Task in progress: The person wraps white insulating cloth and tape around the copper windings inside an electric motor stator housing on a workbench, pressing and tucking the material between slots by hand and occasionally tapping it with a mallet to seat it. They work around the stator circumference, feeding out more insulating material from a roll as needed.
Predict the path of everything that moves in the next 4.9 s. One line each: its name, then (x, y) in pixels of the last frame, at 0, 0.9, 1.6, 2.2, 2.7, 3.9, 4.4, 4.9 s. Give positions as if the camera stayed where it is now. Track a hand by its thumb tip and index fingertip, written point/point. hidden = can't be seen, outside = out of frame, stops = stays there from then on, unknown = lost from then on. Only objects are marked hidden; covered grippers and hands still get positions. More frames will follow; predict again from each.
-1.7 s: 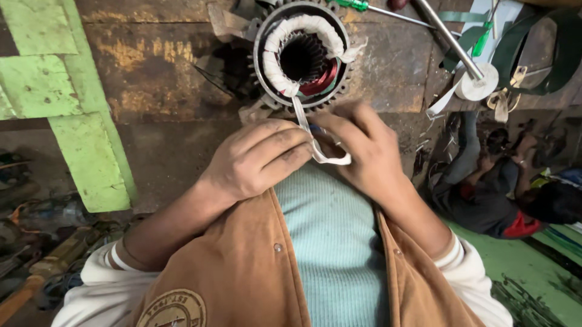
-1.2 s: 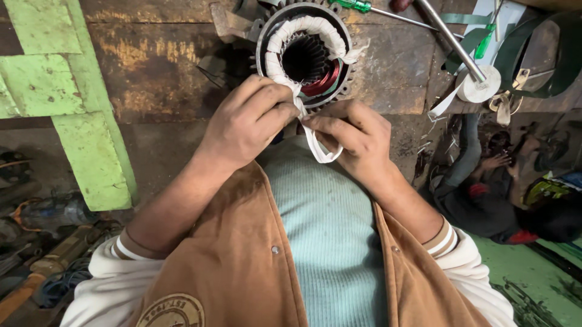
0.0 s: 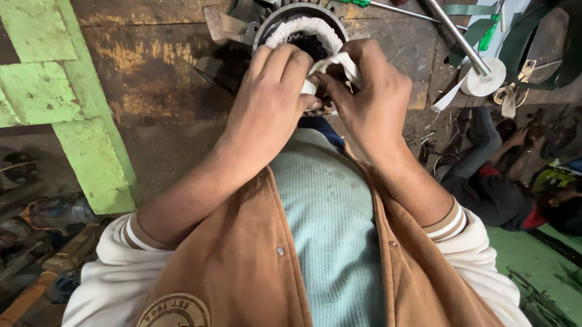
white cloth tape strip: (335, 62) (450, 166) (362, 102) (414, 45) (326, 97) (340, 95) outside (432, 167)
thin copper wire needle: hidden hidden (400, 27) (318, 71) (325, 64) hidden hidden hidden
left hand: (315, 102)/(309, 65) (306, 97)/(315, 86) (304, 103)/(318, 91) (308, 102)/(318, 87) (313, 109)/(317, 96) (321, 79)/(310, 68) (338, 57)/(331, 44) (352, 63)/(339, 62)

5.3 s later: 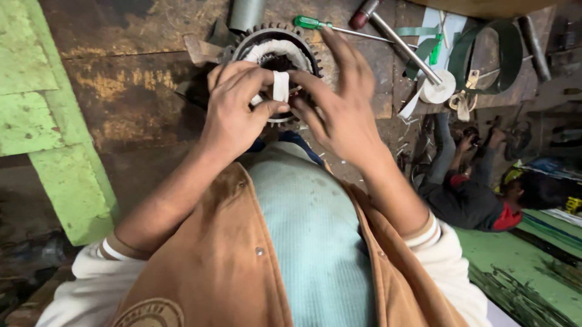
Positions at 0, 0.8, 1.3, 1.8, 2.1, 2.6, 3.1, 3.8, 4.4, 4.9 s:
white cloth tape strip: (281, 86) (332, 132) (329, 141) (343, 149) (335, 130) (385, 106) (398, 158) (335, 105) (319, 100) (323, 59)
thin copper wire needle: hidden hidden hidden hidden hidden hidden (317, 48) (342, 39) (283, 30) (200, 17)
left hand: (287, 105)/(274, 80) (279, 105)/(280, 91) (287, 98)/(279, 89) (312, 136)/(311, 128) (298, 123)/(294, 108) (287, 93)/(290, 78) (287, 100)/(290, 88) (292, 98)/(293, 100) (290, 99)/(294, 87) (296, 106)/(297, 95)
right hand: (308, 106)/(308, 87) (369, 165)/(354, 169) (364, 192)/(373, 178) (343, 132)/(346, 121) (313, 102)/(327, 94) (465, 151)/(447, 133) unknown

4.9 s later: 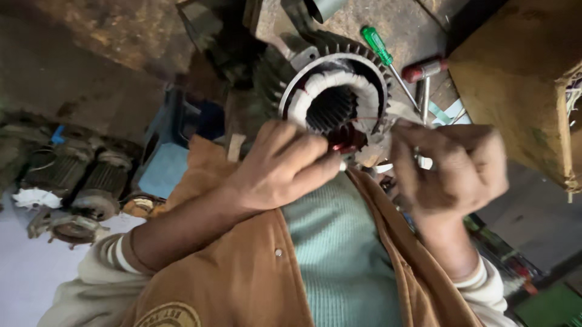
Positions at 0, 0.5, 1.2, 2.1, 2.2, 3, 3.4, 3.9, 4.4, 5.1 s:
white cloth tape strip: (387, 145) (342, 166) (339, 164) (371, 132) (374, 130) (395, 270) (326, 164) (338, 229) (332, 238) (380, 274)
thin copper wire needle: (366, 121) (343, 93) hidden hidden hidden hidden hidden hidden hidden hidden
left hand: (325, 162)/(337, 159) (329, 154)/(325, 173) (324, 156)/(332, 144) (351, 130)/(338, 118) (350, 130)/(337, 119) (359, 127)/(354, 106) (325, 148)/(343, 109) (343, 147)/(333, 128) (339, 144)/(336, 133) (342, 212)/(354, 209)
right hand: (388, 129)/(403, 128) (378, 139)/(363, 121) (337, 152)/(335, 126) (351, 206)/(369, 207) (328, 174)/(353, 170) unknown

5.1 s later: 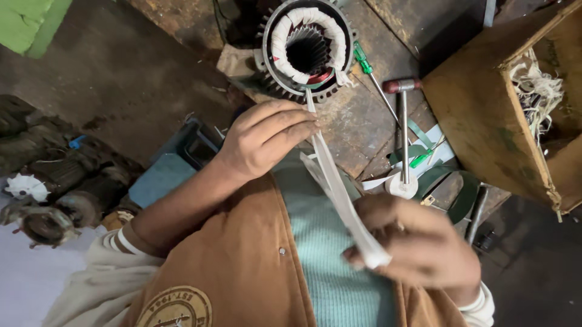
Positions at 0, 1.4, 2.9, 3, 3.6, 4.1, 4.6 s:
white cloth tape strip: (336, 191) (326, 85) (348, 101) (318, 104) (290, 98) (289, 82) (286, 84)
thin copper wire needle: hidden hidden hidden hidden hidden (327, 80) (325, 61)
left hand: (306, 134)/(315, 121) (305, 82)/(305, 52) (279, 61)/(288, 55) (273, 66)/(285, 62) (270, 64)/(272, 70) (284, 72)/(292, 66) (285, 83)/(286, 78)
right hand: (354, 262)/(350, 240) (340, 66)/(341, 54) (396, 185)/(372, 164) (337, 178)/(324, 172) (384, 85)/(393, 83) (348, 91)/(354, 80) (351, 79)/(347, 53)

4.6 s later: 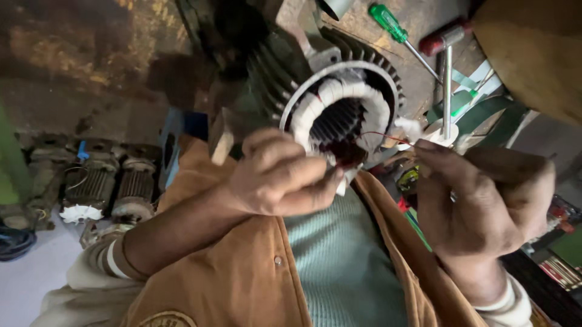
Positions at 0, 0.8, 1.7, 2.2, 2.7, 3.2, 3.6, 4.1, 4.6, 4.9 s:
white cloth tape strip: (342, 184) (343, 186) (344, 187) (342, 189) (341, 186) (344, 182) (346, 146) (300, 51) (384, 204) (347, 131)
thin copper wire needle: (382, 136) (358, 135) hidden hidden hidden hidden (411, 115) (302, 233) hidden hidden
left hand: (336, 175)/(341, 181) (328, 177)/(320, 195) (329, 173)/(323, 190) (327, 175)/(323, 190) (325, 171)/(326, 185) (323, 154)/(325, 153) (339, 151)/(333, 139) (332, 149)/(332, 140) (343, 158)/(332, 147) (342, 137)/(326, 129)
right hand: (420, 156)/(421, 146) (381, 157)/(365, 136) (366, 139)/(349, 123) (367, 153)/(346, 131) (362, 154)/(343, 134) (359, 173)/(348, 146) (323, 165)/(344, 168) (337, 233)/(337, 228) (469, 256)/(483, 248) (354, 164)/(372, 149)

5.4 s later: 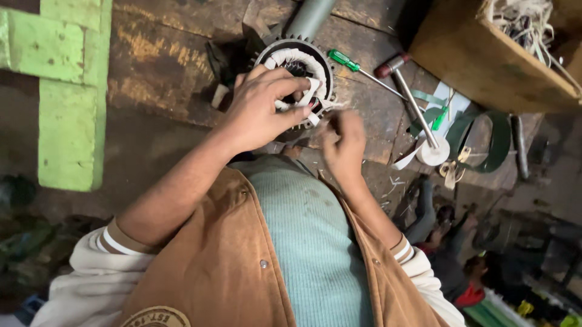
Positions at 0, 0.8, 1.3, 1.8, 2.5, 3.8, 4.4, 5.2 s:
finned motor stator housing: (293, 80) (293, 80) (293, 80) (293, 80) (293, 80) (293, 80) (289, 82) (286, 91)
white cloth tape strip: (311, 100) (329, 164) (316, 149) (338, 154) (303, 131) (304, 157) (291, 175) (249, 146)
red-headed mallet with steel handle: (406, 91) (406, 91) (406, 91) (400, 73) (350, 134) (407, 69) (426, 72) (403, 89)
left hand: (306, 114)/(307, 88) (299, 109)/(295, 99) (303, 117)/(295, 110) (271, 124)/(282, 134) (274, 115)/(294, 128) (284, 144)/(292, 152) (250, 168)/(267, 186) (215, 100)/(223, 111)
right hand: (321, 121)/(328, 117) (348, 200)/(335, 199) (310, 226)/(314, 213) (391, 91)/(391, 81) (378, 157)/(360, 141) (389, 87)/(370, 63) (416, 92)/(410, 69) (390, 96)/(404, 70)

